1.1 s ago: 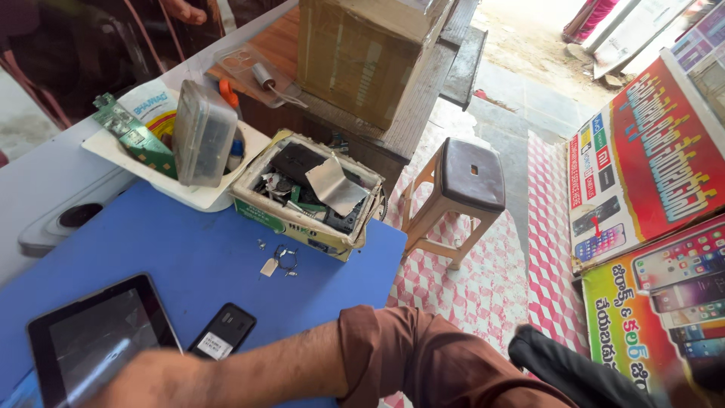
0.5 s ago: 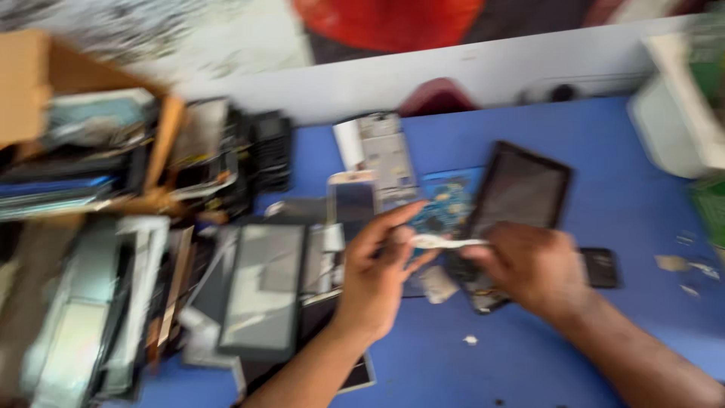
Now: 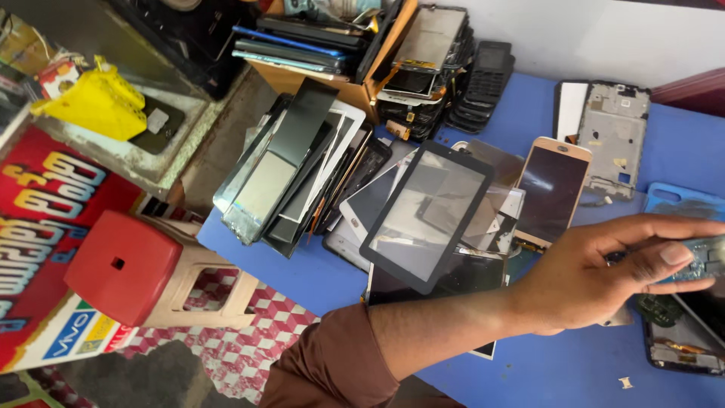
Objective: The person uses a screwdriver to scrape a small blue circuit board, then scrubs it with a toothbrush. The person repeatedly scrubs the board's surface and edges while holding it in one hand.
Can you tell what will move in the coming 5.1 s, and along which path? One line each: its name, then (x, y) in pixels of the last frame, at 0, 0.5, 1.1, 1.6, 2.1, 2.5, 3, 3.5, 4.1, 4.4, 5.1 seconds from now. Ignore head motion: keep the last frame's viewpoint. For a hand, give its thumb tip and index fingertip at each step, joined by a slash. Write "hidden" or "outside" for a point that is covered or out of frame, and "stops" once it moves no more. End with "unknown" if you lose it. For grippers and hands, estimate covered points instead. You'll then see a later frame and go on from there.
small blue circuit board: (693, 258) (691, 260) (691, 232) (718, 232) outside (724, 230) (719, 238) (711, 231) (708, 230) (702, 219) (701, 229)
white and green toothbrush: hidden hidden outside (700, 268) (717, 269) (703, 270) outside (724, 263) (697, 275) (683, 275) (708, 272)
left hand: (667, 256)/(699, 241) (677, 246)/(710, 235) (654, 221)/(690, 211) (673, 225)/(703, 212) (674, 229)/(705, 211) (675, 229)/(699, 208) (673, 232)/(708, 213) (654, 219)/(695, 205) (646, 215)/(687, 204) (638, 211)/(681, 193) (639, 216)/(678, 203)

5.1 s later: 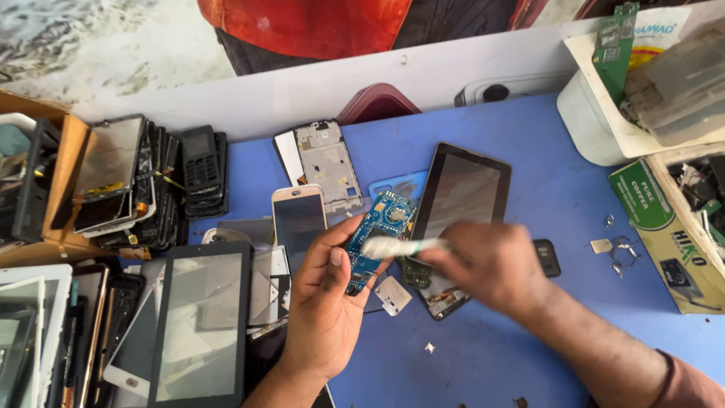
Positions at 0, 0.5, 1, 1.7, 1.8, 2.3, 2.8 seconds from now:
small blue circuit board: (379, 235) (384, 242) (374, 256) (383, 245) (389, 233) (373, 233) (376, 230)
white and green toothbrush: (419, 246) (415, 255) (450, 221) (460, 214) (430, 246) (437, 221) (409, 257)
left hand: (337, 250)/(360, 220) (342, 258)/(365, 226) (341, 269)/(370, 236) (352, 257)/(376, 224) (353, 253)/(377, 221) (339, 250)/(362, 217) (340, 257)/(369, 212)
right hand: (422, 258)/(449, 255) (426, 258)/(449, 255) (446, 231)/(463, 241) (461, 225)/(466, 239) (435, 247)/(453, 248) (435, 234)/(457, 238) (419, 260)/(439, 252)

